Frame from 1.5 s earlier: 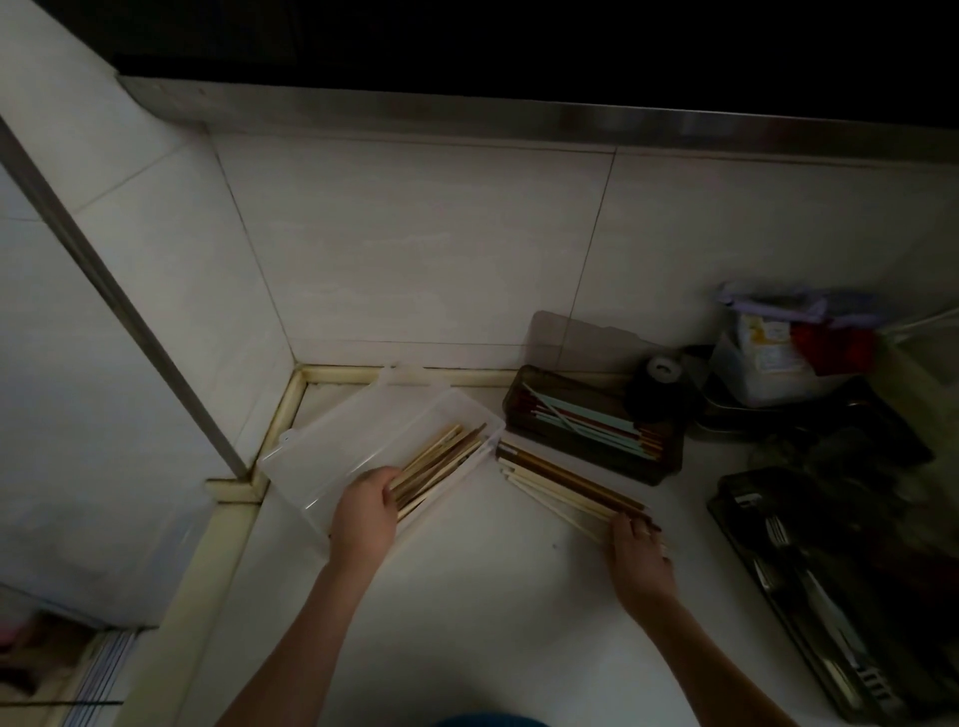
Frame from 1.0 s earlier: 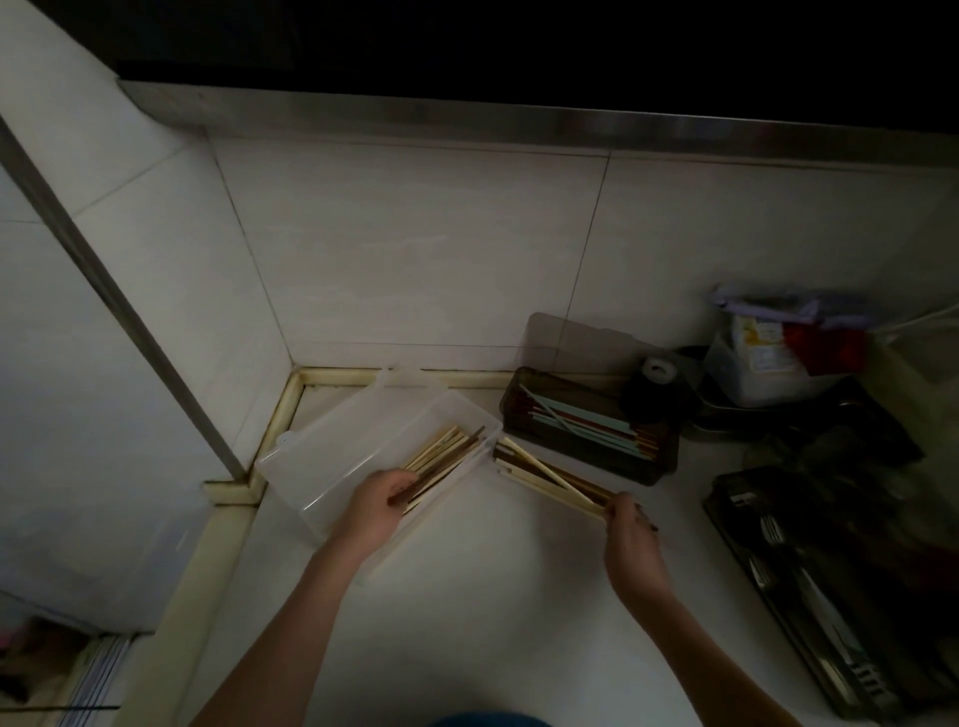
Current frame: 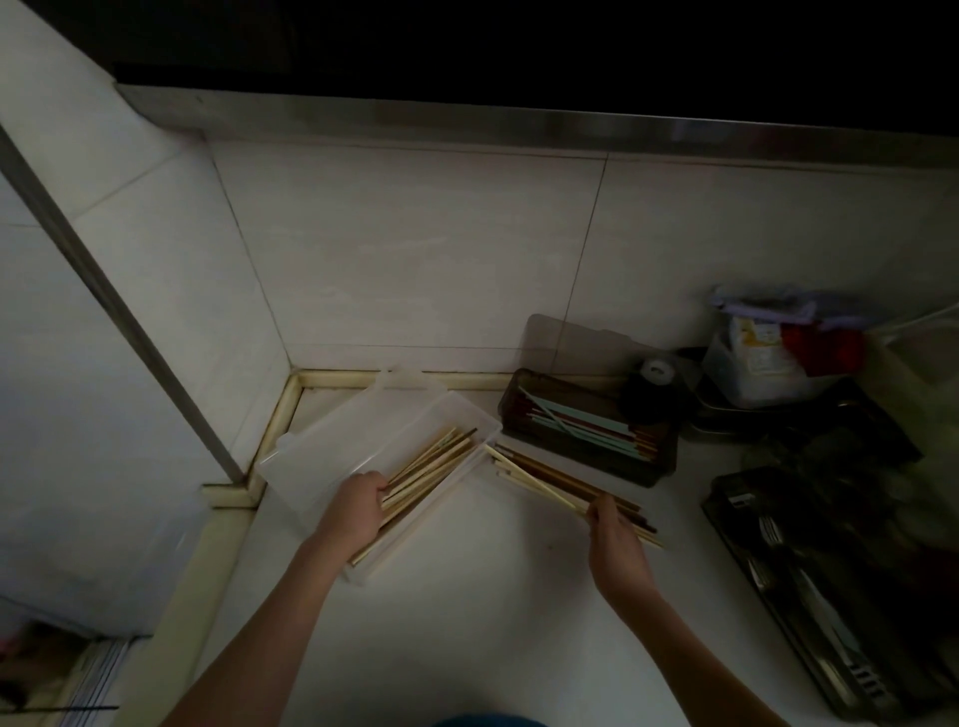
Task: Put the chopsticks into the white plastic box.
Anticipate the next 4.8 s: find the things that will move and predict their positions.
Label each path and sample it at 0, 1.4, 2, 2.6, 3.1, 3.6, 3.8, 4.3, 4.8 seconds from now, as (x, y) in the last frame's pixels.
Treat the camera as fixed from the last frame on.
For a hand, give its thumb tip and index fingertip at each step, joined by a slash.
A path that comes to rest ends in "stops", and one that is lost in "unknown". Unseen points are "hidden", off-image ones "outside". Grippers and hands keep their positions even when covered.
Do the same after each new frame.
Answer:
light wooden chopstick: (562, 496) (470, 484) (420, 485) hidden hidden hidden hidden hidden hidden
light wooden chopstick: hidden hidden (562, 497) (570, 490) (492, 450) (422, 484) hidden hidden hidden
light wooden chopstick: hidden hidden hidden hidden hidden (570, 500) (568, 519) (568, 514) (492, 438)
left hand: (373, 492)/(386, 489) (452, 487)/(464, 475) (398, 500)/(404, 504) (441, 476)/(444, 470) (450, 470)/(459, 462) (394, 490)/(399, 486) (397, 491)/(403, 491) (431, 502)/(442, 479) (435, 482)/(451, 452)
right hand: (584, 518)/(581, 516) (550, 488)/(539, 464) (603, 539)/(604, 512) (619, 525)/(616, 501) (598, 517)/(604, 486) (601, 533)/(601, 506) (602, 540)/(607, 512) (600, 536)/(597, 503) (600, 519)/(590, 490)

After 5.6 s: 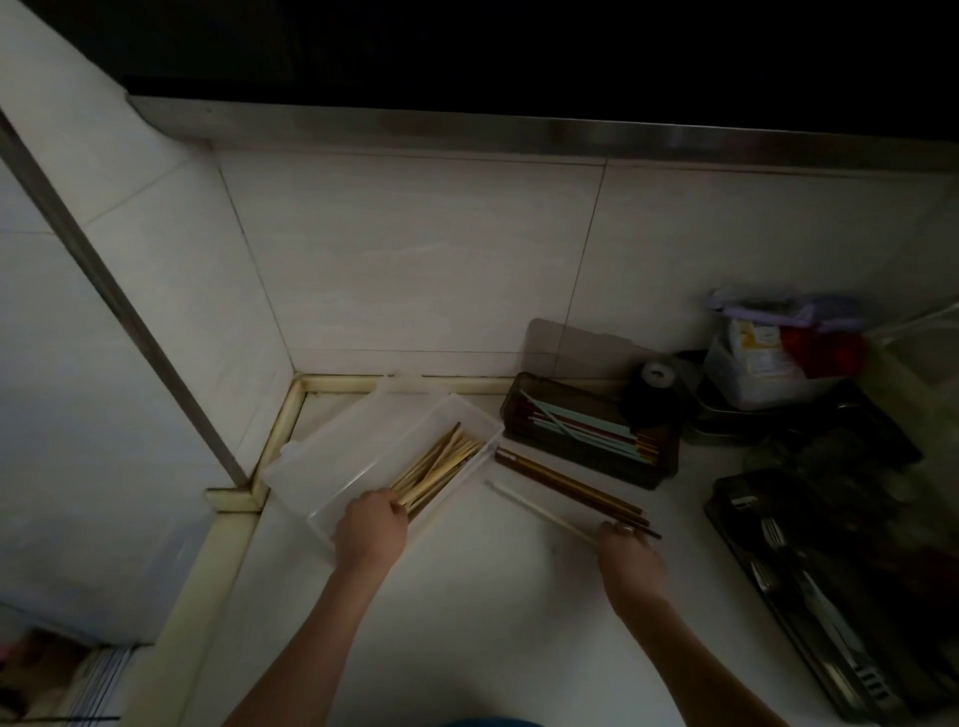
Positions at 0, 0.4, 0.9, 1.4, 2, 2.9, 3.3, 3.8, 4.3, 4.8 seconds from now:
pale cream chopstick: (562, 523) (538, 492) (444, 439) (422, 486) hidden hidden hidden hidden hidden hidden
dark brown chopstick: hidden hidden hidden (570, 493) (578, 503) (465, 440) (428, 482) hidden hidden hidden
dark brown chopstick: hidden hidden hidden hidden hidden hidden (567, 487) (577, 497) (526, 488) (421, 445)
left hand: (391, 500)/(396, 493) (468, 500)/(463, 450) (405, 488)/(409, 466) (379, 505)/(381, 478) (468, 509)/(481, 480) (407, 477)/(406, 483) (382, 502)/(381, 484) (379, 502)/(384, 506) (470, 506)/(476, 477) (376, 493)/(382, 481)
right hand: (602, 537)/(602, 532) (582, 512)/(570, 489) (592, 517)/(594, 479) (605, 535)/(605, 496) (602, 542)/(605, 511) (608, 521)/(593, 472) (603, 531)/(596, 490) (611, 541)/(619, 510) (563, 496)/(539, 475) (598, 520)/(595, 475)

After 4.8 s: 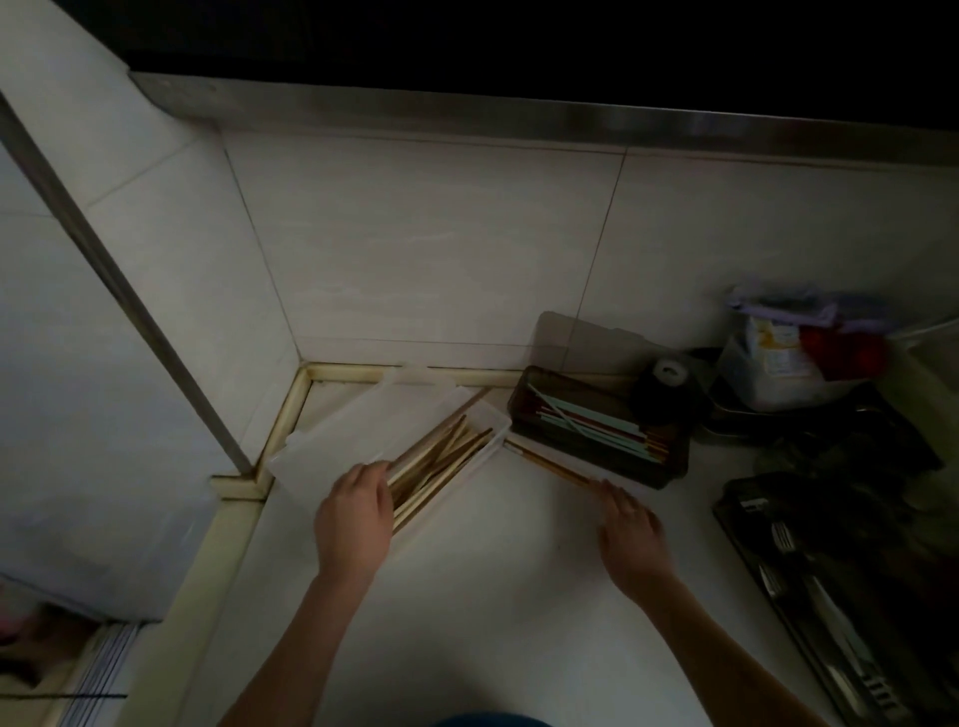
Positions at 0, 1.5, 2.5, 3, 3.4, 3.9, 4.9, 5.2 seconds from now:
golden wooden chopstick: (571, 477) (543, 493) (423, 464) hidden hidden hidden hidden hidden
brown wooden chopstick: (574, 475) (574, 475) (572, 484) (563, 503) (549, 522) (426, 458) hidden hidden
pale cream chopstick: hidden hidden hidden (575, 488) (575, 488) (575, 489) (575, 527) (496, 493)
left hand: (381, 487)/(386, 475) (499, 501)/(517, 475) (400, 488)/(394, 497) (444, 499)/(448, 470) (511, 531)/(521, 517) (412, 490)/(419, 452) (521, 519)/(531, 496) (468, 515)/(483, 498)
right hand: (604, 520)/(603, 473) (585, 513)/(567, 502) (602, 514)/(608, 486) (616, 537)/(613, 515) (631, 527)/(633, 491) (600, 533)/(595, 494) (596, 541)/(575, 530) (589, 520)/(587, 463)

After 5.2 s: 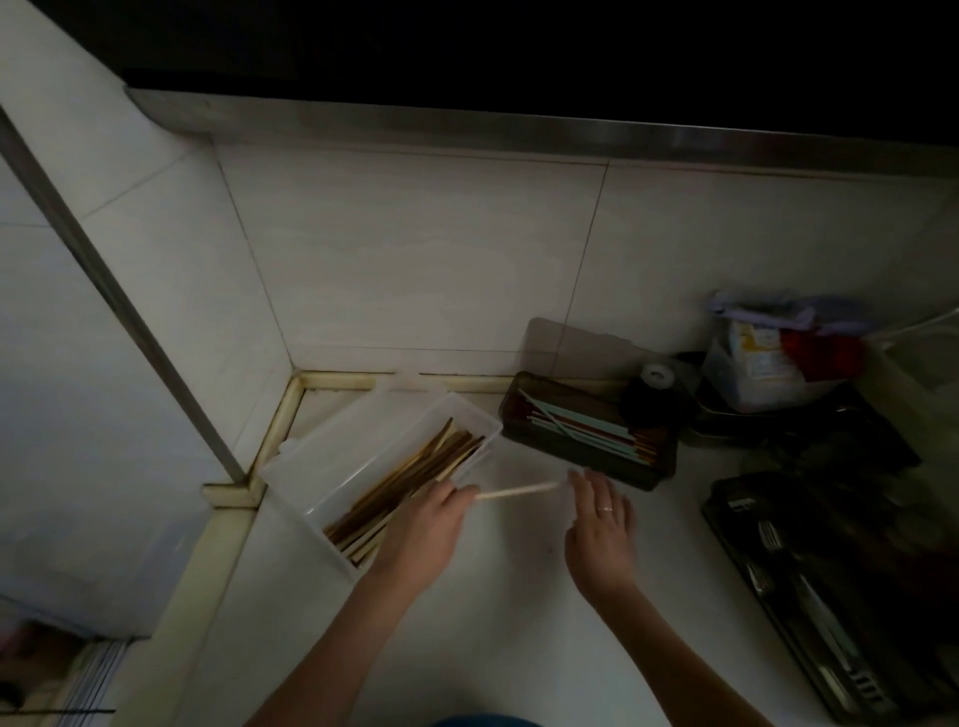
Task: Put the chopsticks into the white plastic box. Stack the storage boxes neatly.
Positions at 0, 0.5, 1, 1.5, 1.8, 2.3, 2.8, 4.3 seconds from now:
translucent white plastic box: (405, 478) (405, 478) (406, 477) (411, 482) (437, 500) (476, 511) (475, 529) (468, 522)
left hand: (459, 517)/(474, 500) (370, 493)/(350, 458) (338, 502)/(295, 473) (339, 497)/(301, 461) (364, 492)/(326, 458) (384, 469)/(379, 443) (402, 481)/(400, 473) (513, 556)/(514, 500)
right hand: (579, 521)/(576, 464) (574, 534)/(565, 479) (525, 497)/(488, 441) (481, 484)/(466, 464) (504, 525)/(500, 522) (570, 455)/(562, 452) (568, 476)/(560, 475) (561, 490)/(568, 458)

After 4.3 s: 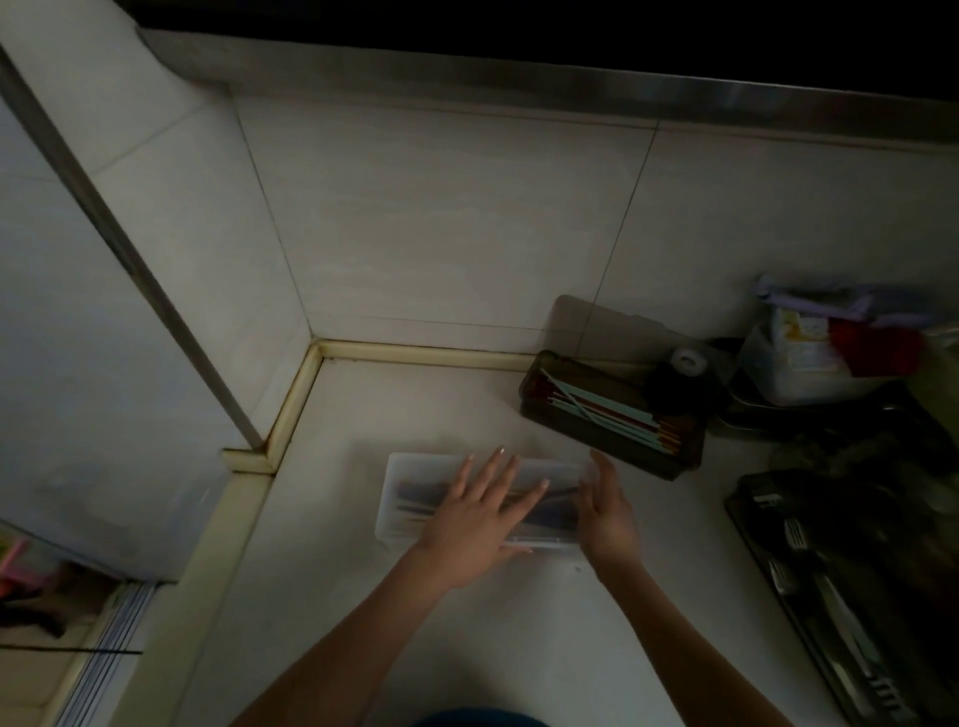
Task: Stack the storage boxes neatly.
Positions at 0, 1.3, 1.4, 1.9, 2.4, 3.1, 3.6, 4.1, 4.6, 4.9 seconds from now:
dark box of colored chopsticks: (611, 415) (573, 421) (573, 421) (572, 418) (573, 420) (572, 421) (572, 421) (572, 421) (514, 403) (415, 379)
dark cutlery box with forks: (838, 595) (838, 595) (838, 595) (838, 595) (861, 598) (732, 570) (737, 569) (724, 561) (723, 551) (723, 551)
left hand: (529, 541)/(532, 484) (518, 559)/(537, 492) (541, 538)/(543, 482) (546, 461)/(528, 421) (636, 474)/(630, 450) (664, 473)/(640, 429) (664, 491)/(662, 490) (601, 453)/(600, 459) (466, 418)/(465, 388) (391, 400)/(359, 371)
right hand: (581, 477)/(590, 444) (603, 409)/(572, 385) (583, 446)/(573, 413) (584, 449)/(583, 416) (769, 547)/(784, 522) (686, 606)/(656, 573) (713, 510)/(725, 476) (692, 489)/(699, 476) (599, 435)/(592, 416) (496, 407)/(486, 385)

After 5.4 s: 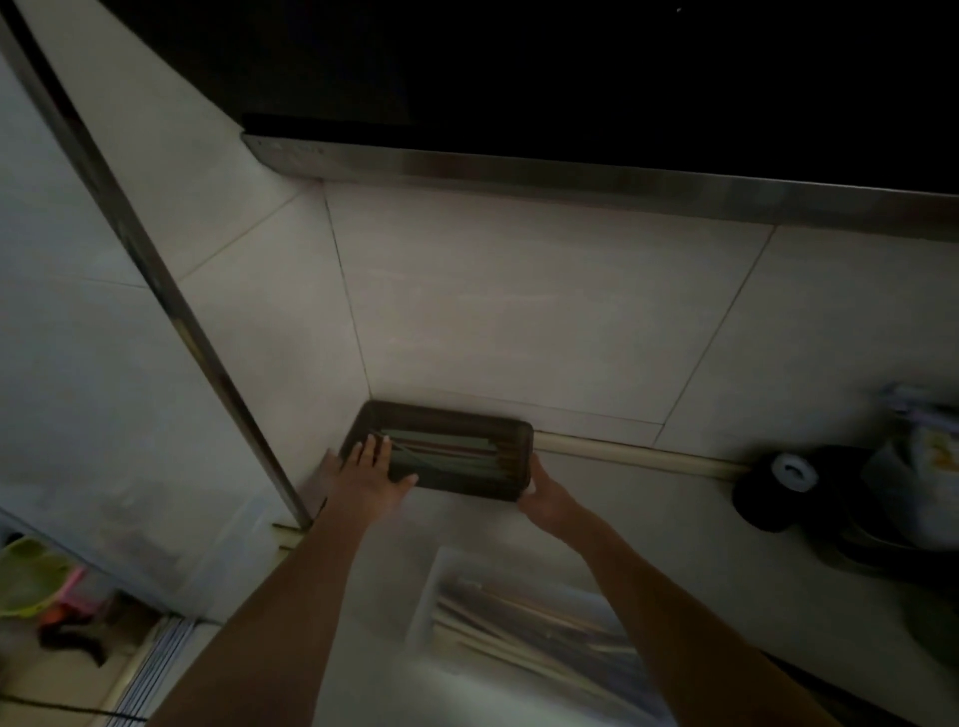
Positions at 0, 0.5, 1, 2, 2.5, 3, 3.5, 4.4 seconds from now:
translucent white plastic box: (542, 642) (542, 642) (571, 575) (453, 411) (440, 413) stops
dark cutlery box with forks: outside outside outside outside outside outside outside (624, 475)
left hand: (416, 470)/(385, 433) (416, 462)/(383, 423) (452, 474)/(425, 439) (403, 440)/(397, 395) (398, 474)/(390, 399) (545, 528)/(555, 468) outside/(798, 675) (578, 483)/(572, 434)
right hand: (515, 493)/(524, 445) (514, 702)/(507, 564) (555, 619)/(529, 511) (429, 422)/(437, 364) (514, 411)/(535, 399) (677, 505)/(673, 487) outside (674, 516)/(690, 465)

